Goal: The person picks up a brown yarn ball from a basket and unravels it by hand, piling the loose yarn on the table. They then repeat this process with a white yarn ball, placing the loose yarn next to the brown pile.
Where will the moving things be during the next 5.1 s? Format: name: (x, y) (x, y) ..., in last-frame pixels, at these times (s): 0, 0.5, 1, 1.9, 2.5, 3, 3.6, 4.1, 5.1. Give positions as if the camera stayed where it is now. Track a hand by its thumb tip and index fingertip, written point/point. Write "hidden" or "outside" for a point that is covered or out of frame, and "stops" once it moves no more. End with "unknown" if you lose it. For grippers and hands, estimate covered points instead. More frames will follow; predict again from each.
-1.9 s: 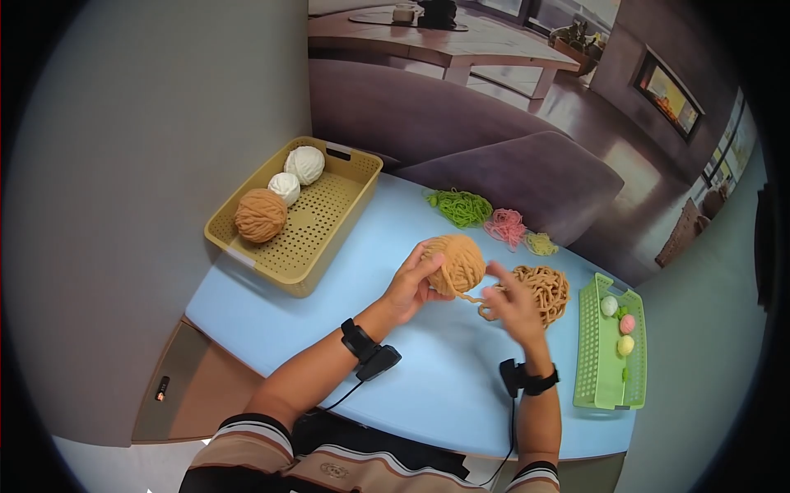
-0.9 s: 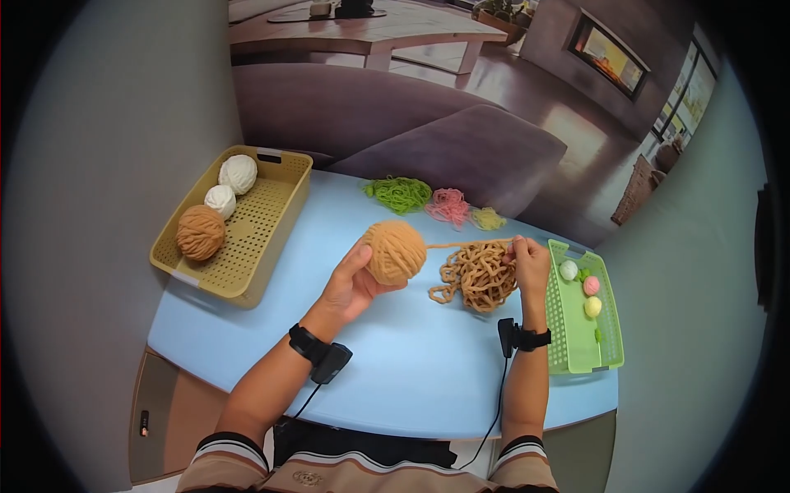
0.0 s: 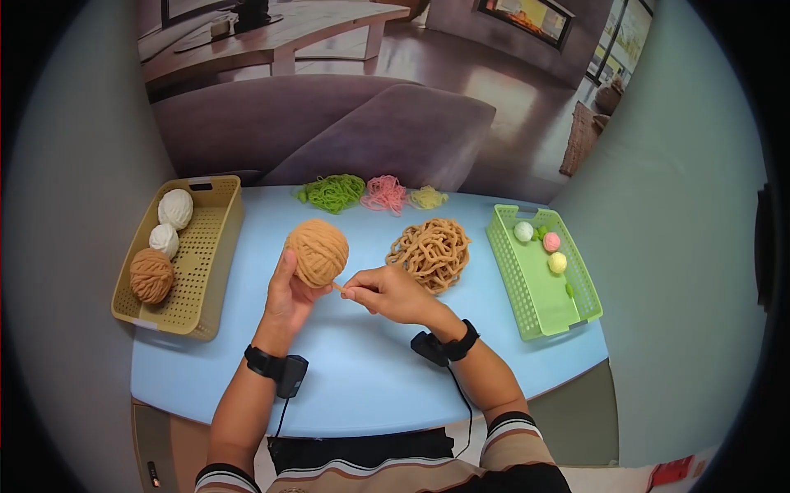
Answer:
light brown yarn ball: (317, 253) (331, 261) (322, 252) (329, 260) (331, 262) (336, 266) (337, 270) (349, 283) (329, 263)
left hand: (285, 248)/(312, 238) (304, 254)/(322, 238) (299, 252)/(308, 226) (300, 258)/(323, 237) (311, 259)/(325, 238) (314, 260)/(329, 240) (325, 268)/(329, 239) (332, 290)/(344, 244) (314, 261)/(320, 233)
right hand: (349, 294)/(347, 291) (465, 204)/(460, 198) (347, 301)/(345, 281) (358, 282)/(352, 243) (395, 262)/(384, 270) (410, 241)/(404, 212) (344, 305)/(348, 314) (460, 201)/(445, 215) (350, 283)/(362, 283)

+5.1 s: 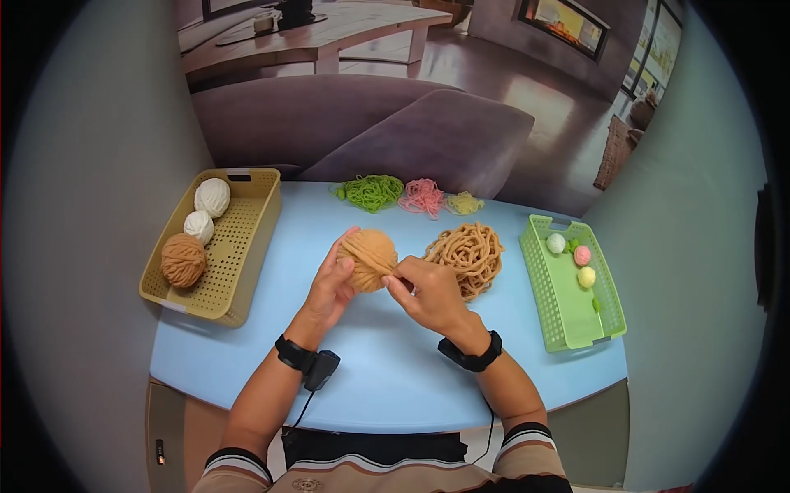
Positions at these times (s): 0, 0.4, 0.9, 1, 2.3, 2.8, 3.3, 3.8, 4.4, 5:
light brown yarn ball: (367, 260) (379, 273) (360, 257) (359, 256) (356, 256) (371, 266) (355, 256) (360, 257) (365, 262) (395, 287)
left hand: (352, 257)/(359, 230) (364, 270)/(374, 242) (332, 252)/(364, 238) (332, 250)/(359, 237) (338, 249)/(358, 234) (358, 266)/(371, 241) (335, 249)/(356, 235) (351, 252)/(356, 234) (360, 255)/(359, 240) (390, 295)/(392, 255)
right hand: (386, 281)/(398, 282) (404, 267)/(403, 282) (498, 213)/(500, 211) (497, 213)/(508, 202) (411, 262)/(416, 251) (388, 281)/(389, 300) (532, 203)/(518, 212) (376, 286)/(391, 278) (377, 281)/(391, 273) (460, 224)/(455, 231)

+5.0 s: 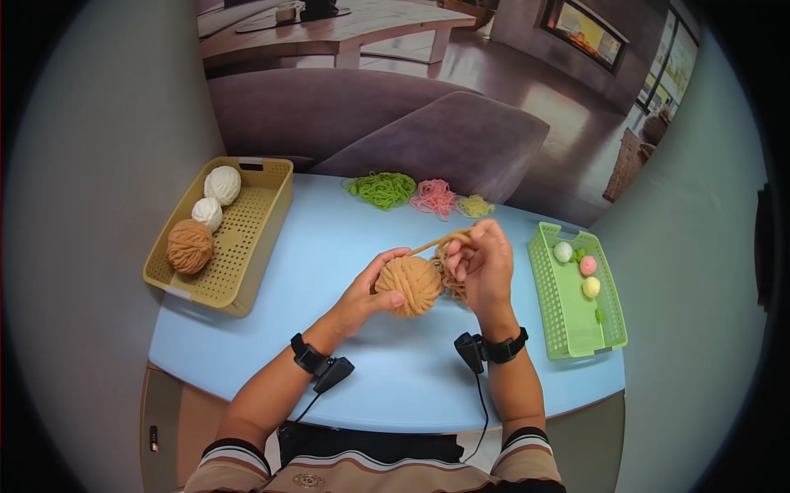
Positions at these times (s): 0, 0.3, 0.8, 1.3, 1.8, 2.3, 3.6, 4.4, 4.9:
light brown yarn ball: (409, 286) (383, 260) (382, 259) (394, 280) (373, 258) (387, 274) (400, 290) (381, 267) (393, 278)
left hand: (405, 294)/(406, 254) (365, 253)/(379, 233) (374, 253)/(379, 234) (396, 283)/(398, 246) (367, 250)/(372, 231) (393, 273)/(393, 248) (409, 294)/(410, 264) (384, 257)/(380, 244) (401, 278)/(395, 254)
right hand: (478, 227)/(472, 234) (540, 214)/(532, 212) (470, 235)/(477, 212) (430, 251)/(429, 254) (512, 221)/(522, 204) (403, 271)/(410, 269) (432, 249)/(431, 251) (421, 266)/(426, 257) (411, 280)/(416, 281)

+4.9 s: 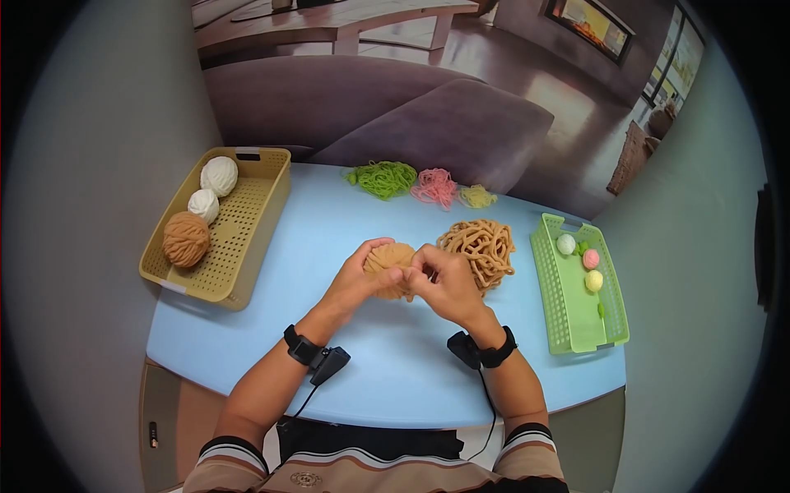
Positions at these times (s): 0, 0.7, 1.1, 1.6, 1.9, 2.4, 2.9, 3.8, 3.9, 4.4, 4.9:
light brown yarn ball: (391, 270) (363, 247) (382, 258) (374, 252) (384, 258) (408, 285) (357, 242) (391, 264) (378, 252) (345, 232) (400, 222)
pile of loose brown yarn: (475, 255) (475, 255) (475, 255) (475, 255) (475, 255) (475, 255) (475, 255) (475, 255) (475, 255) (475, 259) (493, 236)
left hand: (400, 270)/(394, 245) (360, 237)/(364, 228) (387, 255)/(378, 231) (372, 240)/(368, 228) (386, 250)/(383, 233) (413, 298)/(410, 244) (358, 233)/(353, 225) (401, 279)/(390, 234) (386, 258)/(373, 223) (333, 224)/(343, 207) (390, 207)/(405, 193)
right hand: (410, 272)/(415, 273) (524, 210)/(524, 207) (397, 275)/(406, 246) (398, 275)/(412, 242) (402, 269)/(409, 262) (475, 219)/(463, 228) (508, 222)/(513, 210) (550, 213)/(528, 214) (568, 208)/(548, 205) (453, 302)/(440, 272) (478, 257)/(470, 244)

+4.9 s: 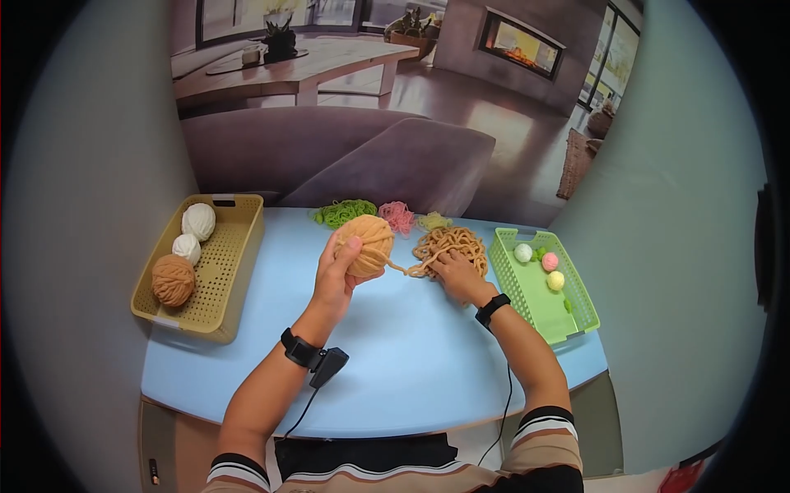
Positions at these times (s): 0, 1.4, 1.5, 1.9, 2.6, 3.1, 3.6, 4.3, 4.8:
light brown yarn ball: (364, 246) (363, 292) (371, 300) (332, 266) (363, 292) (336, 268) (343, 271) (380, 308) (351, 274)
left hand: (355, 234)/(366, 223) (374, 307)/(366, 267) (379, 318)/(370, 267) (327, 268)/(326, 247) (370, 308)/(362, 265) (334, 272)/(329, 246) (348, 280)/(335, 246) (383, 328)/(376, 269) (349, 283)/(342, 249)
right hand: (440, 275)/(431, 264) (386, 268)/(390, 268) (403, 257)/(407, 259) (434, 251)/(439, 254) (399, 260)/(399, 259) (474, 231)/(473, 229) (362, 286)/(367, 258) (437, 227)/(425, 224) (406, 256)/(402, 233)

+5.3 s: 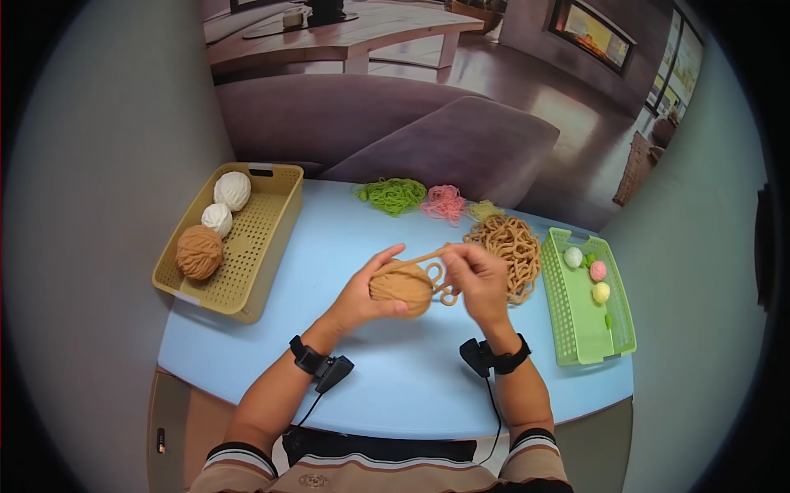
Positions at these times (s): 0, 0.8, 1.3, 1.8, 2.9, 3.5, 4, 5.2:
light brown yarn ball: (401, 290) (384, 264) (403, 291) (398, 281) (380, 265) (377, 262) (395, 281) (400, 280)
left hand: (408, 308)/(401, 247) (380, 272)/(378, 236) (411, 314)/(407, 253) (408, 304)/(400, 249) (387, 275)/(378, 237) (383, 260)/(374, 237) (408, 292)/(400, 256) (409, 299)/(403, 254)
right hand: (444, 256)/(439, 256) (426, 265)/(426, 245) (452, 255)/(453, 258) (549, 222)/(545, 224) (519, 232)/(519, 233) (397, 296)/(408, 287) (463, 254)/(468, 260) (473, 239)/(475, 249)

